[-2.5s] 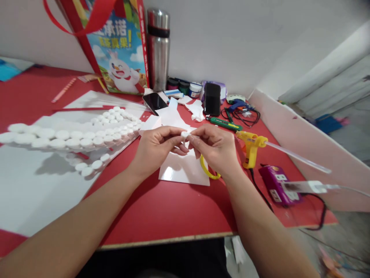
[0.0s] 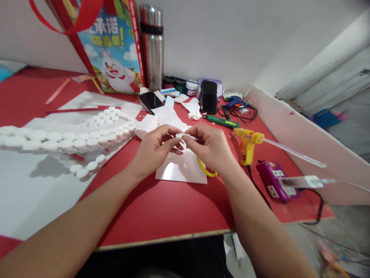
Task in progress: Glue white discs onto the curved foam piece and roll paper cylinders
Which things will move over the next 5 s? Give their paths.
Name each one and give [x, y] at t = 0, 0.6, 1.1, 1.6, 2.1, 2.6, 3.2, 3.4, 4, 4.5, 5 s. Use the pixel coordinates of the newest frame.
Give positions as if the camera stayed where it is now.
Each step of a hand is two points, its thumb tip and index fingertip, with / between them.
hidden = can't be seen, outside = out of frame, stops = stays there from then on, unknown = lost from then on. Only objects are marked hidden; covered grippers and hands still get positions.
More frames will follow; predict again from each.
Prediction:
small rolled white paper piece: [183, 137] [182, 136] [182, 137] [183, 134] [182, 136] [180, 134] [179, 134] [180, 134] [174, 129] stops
yellow hot glue gun: [249, 140] [249, 140] [249, 140] [249, 140] [249, 140] [249, 140] [249, 140] [246, 139] [227, 128] [209, 141] [208, 141]
left hand: [186, 138]/[185, 135] [186, 136]/[182, 134] [185, 138]/[183, 133] [185, 137]/[182, 134] [186, 140]/[181, 135] [183, 138]/[176, 134] [183, 137]/[175, 134] [183, 139]/[175, 135] [178, 131]/[171, 128] stops
right hand: [184, 137]/[185, 142] [183, 137]/[186, 139] [184, 139]/[183, 138] [183, 137]/[189, 135] [185, 139]/[184, 141] [214, 127]/[209, 128] [244, 150]/[248, 150] [238, 147]/[244, 154] [216, 137]/[213, 144] [200, 149]/[203, 160] [198, 151]/[204, 163]

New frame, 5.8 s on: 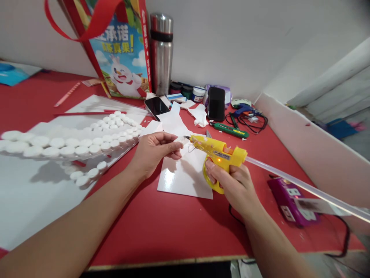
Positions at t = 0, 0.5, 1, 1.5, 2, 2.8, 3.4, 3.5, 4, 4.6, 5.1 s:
small rolled white paper piece: [180, 141] [182, 142] [186, 144] [187, 144] [189, 145] [189, 149] [188, 149] [188, 149] [187, 150] [185, 151] [183, 150]
yellow hot glue gun: [219, 154] [251, 147] [252, 152] [255, 154] stops
left hand: [185, 144]/[178, 140] [188, 146]/[179, 142] [189, 150]/[182, 144] [190, 150]/[183, 145] [192, 154]/[185, 148] [195, 155]/[187, 150] [195, 155]/[186, 150] [195, 155]/[186, 151] [195, 157]/[184, 153] [195, 158]/[182, 153] [193, 154]/[179, 151]
right hand: [208, 162]/[214, 177] [236, 150]/[235, 160] [240, 158]/[249, 167] [209, 149]/[204, 151] [196, 147]/[197, 147] [195, 149]/[194, 149] [194, 151]/[191, 150] [194, 151]/[191, 151] [194, 152]/[191, 154] [196, 156]/[189, 157] [192, 158]/[183, 152]

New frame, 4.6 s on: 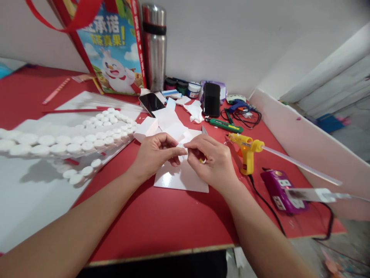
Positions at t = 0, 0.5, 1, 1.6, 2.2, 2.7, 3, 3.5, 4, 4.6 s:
left hand: [191, 152]/[178, 148] [188, 149]/[174, 146] [188, 150]/[176, 148] [188, 150]/[179, 147] [187, 147]/[185, 139] [186, 144]/[187, 139] [188, 143]/[188, 140] [188, 146]/[186, 138] [188, 146]/[189, 141] [186, 146]/[187, 143]
right hand: [191, 151]/[184, 152] [188, 153]/[179, 147] [186, 147]/[184, 150] [185, 147]/[184, 150] [187, 146]/[189, 149] [192, 142]/[189, 143] [187, 146]/[187, 143] [183, 145]/[187, 146] [188, 145]/[188, 144] [200, 141]/[197, 148]

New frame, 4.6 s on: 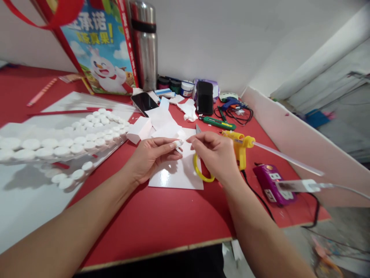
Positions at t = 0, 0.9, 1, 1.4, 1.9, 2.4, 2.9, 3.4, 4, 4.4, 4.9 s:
yellow hot glue gun: [240, 143] [254, 145] [254, 149] [222, 162] [221, 161] [221, 162] [221, 161] [222, 161] [222, 164] [243, 147] [241, 146]
right hand: [192, 139]/[190, 146] [235, 149]/[238, 159] [233, 154]/[235, 167] [207, 170]/[211, 187] [204, 168]/[213, 187] [205, 169]/[217, 191] [205, 168]/[217, 189] [205, 169]/[219, 192] [205, 171]/[219, 195] [228, 151]/[231, 162] [229, 153]/[240, 162]

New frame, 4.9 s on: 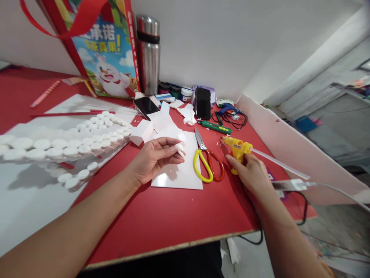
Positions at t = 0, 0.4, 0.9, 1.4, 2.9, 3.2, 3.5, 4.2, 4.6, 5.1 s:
right hand: [227, 156]/[236, 164] [209, 154]/[198, 150] [186, 147]/[177, 143] [186, 149]/[174, 143] [186, 152]/[175, 145] [185, 154]/[175, 146] [195, 147]/[186, 138] [185, 155]/[174, 146] [191, 144]/[194, 148] [185, 145]/[187, 149]

